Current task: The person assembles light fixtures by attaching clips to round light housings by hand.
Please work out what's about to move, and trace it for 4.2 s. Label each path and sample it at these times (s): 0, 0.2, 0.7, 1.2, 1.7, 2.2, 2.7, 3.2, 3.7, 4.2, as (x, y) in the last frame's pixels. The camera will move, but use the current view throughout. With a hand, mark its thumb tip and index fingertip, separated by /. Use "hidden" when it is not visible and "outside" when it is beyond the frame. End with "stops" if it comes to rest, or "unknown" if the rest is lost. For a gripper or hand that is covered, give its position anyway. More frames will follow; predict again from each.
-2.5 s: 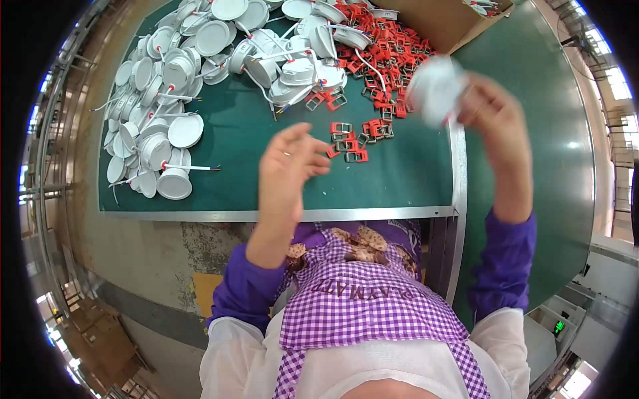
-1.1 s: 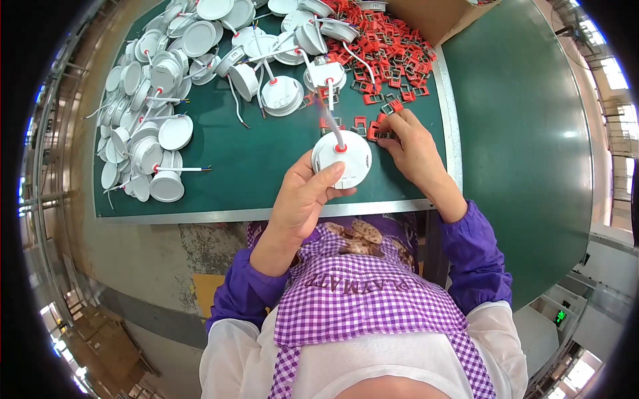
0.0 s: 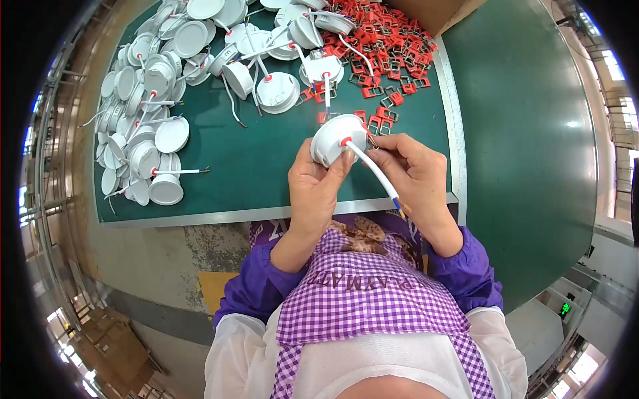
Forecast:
round white light housing: (338, 140) (340, 141) (347, 145) (358, 150) (365, 194) (331, 167) (342, 174) (354, 168) (359, 166) (361, 166)
red spring clip: (370, 140) (371, 142) (371, 136) (383, 144) (391, 187) (371, 196) (350, 205) hidden hidden hidden
red spring clip: (386, 114) (386, 114) (386, 114) (386, 114) (386, 114) (386, 114) (400, 114) (389, 140) (380, 156) (382, 156)
left hand: (347, 150)/(340, 137) (349, 156)/(342, 138) (356, 159)/(347, 141) (366, 165)/(358, 146) (368, 212)/(364, 189) (334, 187)/(327, 154) (339, 174)/(338, 145) (370, 172)/(362, 152) (375, 174)/(365, 153) (373, 176)/(368, 154)
right hand: (375, 152)/(376, 143) (375, 152)/(376, 145) (374, 151)/(376, 144) (385, 157)/(389, 154) (390, 197)/(390, 163) (399, 124)/(404, 113) (398, 122)/(407, 120) (391, 148)/(396, 142) (389, 173)/(391, 165) (386, 170)/(389, 166)

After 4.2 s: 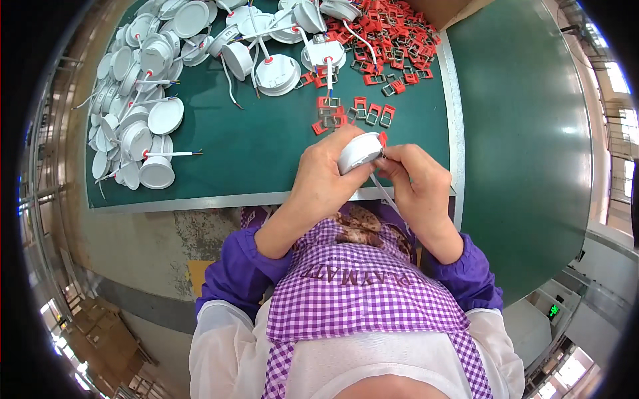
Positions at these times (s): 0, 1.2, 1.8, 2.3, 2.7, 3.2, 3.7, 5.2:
round white light housing: (278, 75) (280, 75) (291, 129) (357, 158) (353, 148) (357, 150) (366, 177) (343, 160)
red spring clip: (387, 116) (387, 116) (399, 115) (384, 143) (383, 147) (385, 138) (394, 167) hidden
red spring clip: (373, 114) (373, 114) (373, 114) (373, 114) (373, 114) (373, 114) (373, 114) (380, 125)
left hand: (372, 164)/(368, 141) (271, 65)/(261, 56) (278, 104)/(281, 99) (358, 152)/(349, 128) (364, 148)/(345, 128) (369, 161)/(354, 134) (379, 189)/(375, 161) (355, 167)/(347, 149)
right hand: (385, 159)/(389, 154) (427, 69)/(427, 64) (398, 133)/(403, 125) (393, 153)/(394, 143) (386, 160)/(388, 149) (387, 156)/(394, 138) (386, 185)/(386, 152) (388, 131)/(393, 125)

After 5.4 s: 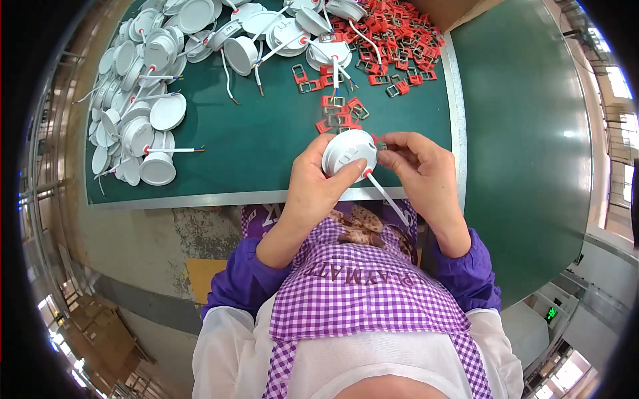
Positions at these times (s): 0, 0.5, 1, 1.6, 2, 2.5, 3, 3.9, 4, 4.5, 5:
round white light housing: (349, 156) (354, 157) (358, 156) (358, 154) (367, 161) (372, 169) hidden hidden hidden hidden hidden
round white light housing: hidden hidden hidden hidden hidden hidden hidden (299, 52) (305, 53) (237, 63) (351, 142)
round white light housing: (287, 36) (287, 36) (287, 36) (287, 36) (287, 36) (287, 36) (287, 36) (294, 87) stops
red spring clip: (377, 143) (382, 143) (381, 146) (384, 144) (394, 148) (392, 152) hidden hidden hidden hidden hidden
red spring clip: hidden hidden hidden hidden hidden hidden hidden hidden hidden (377, 113) (389, 137)
left hand: (364, 161)/(355, 143) (368, 165)/(359, 147) (373, 164)/(361, 146) (373, 167)/(364, 147) (380, 175)/(374, 150) (385, 185)/(382, 157) (290, 63)/(278, 37) (282, 55)/(285, 24) (292, 54)/(303, 25) (247, 80)/(235, 50) (360, 145)/(353, 127)
right hand: (387, 151)/(388, 138) (393, 153)/(393, 142) (394, 161)/(393, 149) (393, 165)/(392, 153) (393, 169)/(399, 133) (399, 168)/(396, 143) (451, 52)/(445, 43) (373, 130)/(371, 121) (373, 129)/(372, 120) (384, 124)/(384, 120) (396, 147)/(399, 142)

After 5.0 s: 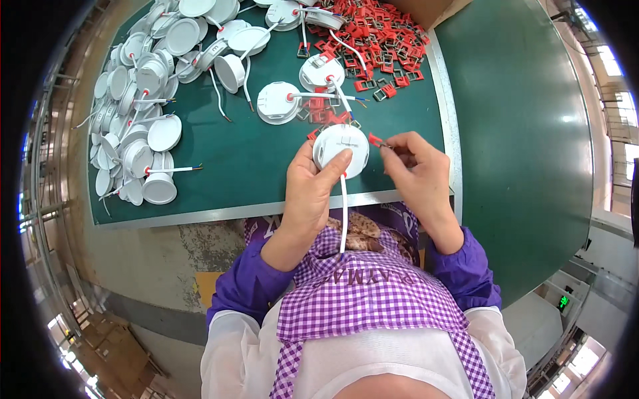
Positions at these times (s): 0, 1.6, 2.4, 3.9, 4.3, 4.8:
round white light housing: (340, 151) (358, 133) (375, 167) (370, 171) (373, 170) (388, 198)
red spring clip: (377, 142) (383, 135) (400, 165) hidden hidden hidden
red spring clip: (350, 122) (350, 122) (350, 122) (375, 166) (375, 165) (390, 190)
left hand: (349, 153)/(341, 135) (367, 140)/(354, 126) (382, 173)/(374, 154) (375, 185)/(364, 175) (375, 184)/(362, 170) (388, 213)/(377, 195)
right hand: (385, 151)/(388, 146) (386, 144)/(384, 142) (393, 176)/(395, 152) (399, 184)/(387, 170) (401, 184)/(388, 170) (396, 207)/(402, 171)

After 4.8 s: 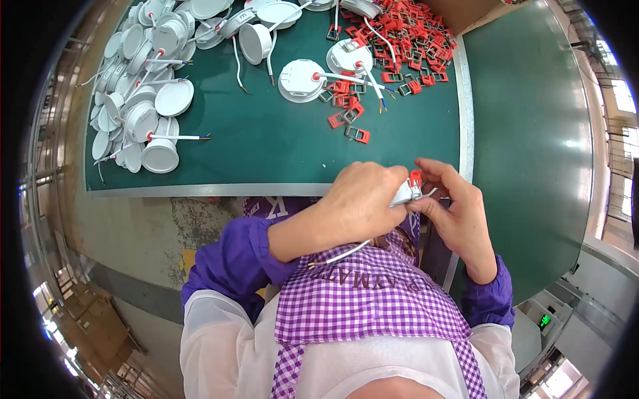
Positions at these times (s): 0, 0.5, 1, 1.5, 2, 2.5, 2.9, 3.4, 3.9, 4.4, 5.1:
round white light housing: (403, 192) (425, 162) hidden hidden hidden hidden hidden hidden hidden hidden hidden
round white light housing: (302, 80) (302, 80) (301, 86) (309, 134) (379, 138) (378, 135) (382, 137) (384, 150) (380, 177) (323, 157) (364, 161)
red spring clip: (415, 183) (440, 141) hidden hidden hidden hidden hidden hidden hidden hidden hidden
red spring clip: (357, 135) (357, 135) (357, 135) (361, 139) (418, 134) (410, 130) (409, 131) (410, 136) (405, 158) (388, 172) (363, 191)
red spring clip: hidden hidden hidden hidden hidden hidden (353, 110) (353, 110) (353, 110) (352, 111) (404, 121)
left hand: (401, 207)/(391, 188) (373, 154)/(366, 111) (301, 102)/(300, 58) (314, 124)/(304, 103) (391, 144)/(378, 125) (392, 147)/(381, 125) (385, 152)/(380, 128) (387, 166)/(384, 147) (386, 195)/(388, 167) (324, 177)/(321, 149) (381, 168)/(375, 155)
right hand: (410, 202)/(420, 166) (441, 158)/(445, 145) (394, 122)/(398, 117) (369, 146)/(366, 135) (428, 139)/(429, 128) (415, 145)/(419, 135) (410, 149)/(412, 141) (407, 159)/(417, 141) (398, 185)/(405, 146) (367, 129)/(360, 108) (415, 121)/(414, 112)

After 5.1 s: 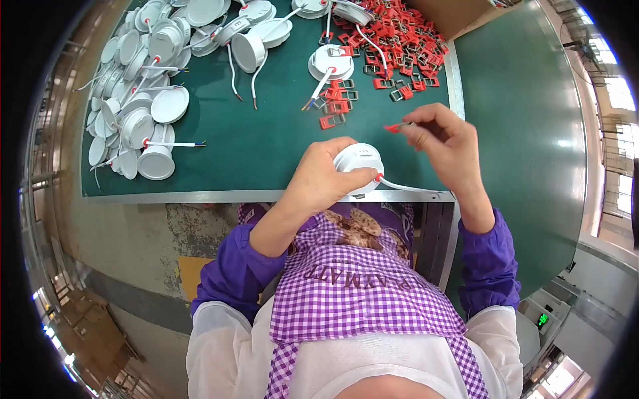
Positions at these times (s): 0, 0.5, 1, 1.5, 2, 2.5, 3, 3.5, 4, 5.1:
round white light housing: (358, 168) (373, 161) (378, 169) (387, 179) hidden hidden hidden hidden hidden hidden
round white light housing: (330, 64) (330, 64) (330, 64) (330, 64) (330, 64) (334, 60) (343, 93) (348, 105) (353, 106) (330, 154)
red spring clip: (397, 128) (388, 154) (388, 157) (397, 164) hidden hidden hidden hidden hidden hidden
red spring clip: (340, 51) (340, 51) (340, 51) (340, 51) (340, 51) (344, 43) (378, 89) (383, 100) (381, 102) (356, 139)
left hand: (375, 174)/(369, 161) (386, 175)/(379, 163) (388, 183)/(378, 166) (402, 196)/(391, 175) (332, 84)/(304, 45) (348, 79)/(330, 46) (359, 117)/(332, 69) (350, 109)/(339, 94) (360, 116)/(342, 98) (336, 160)/(326, 140)
right hand: (408, 128)/(407, 118) (406, 174)/(397, 160) (398, 174)/(399, 150) (398, 183)/(400, 156) (511, 16)/(502, 2) (343, 56)/(347, 49) (384, 91)/(383, 84) (393, 107)/(394, 101) (385, 116)/(386, 111) (353, 153)/(356, 128)

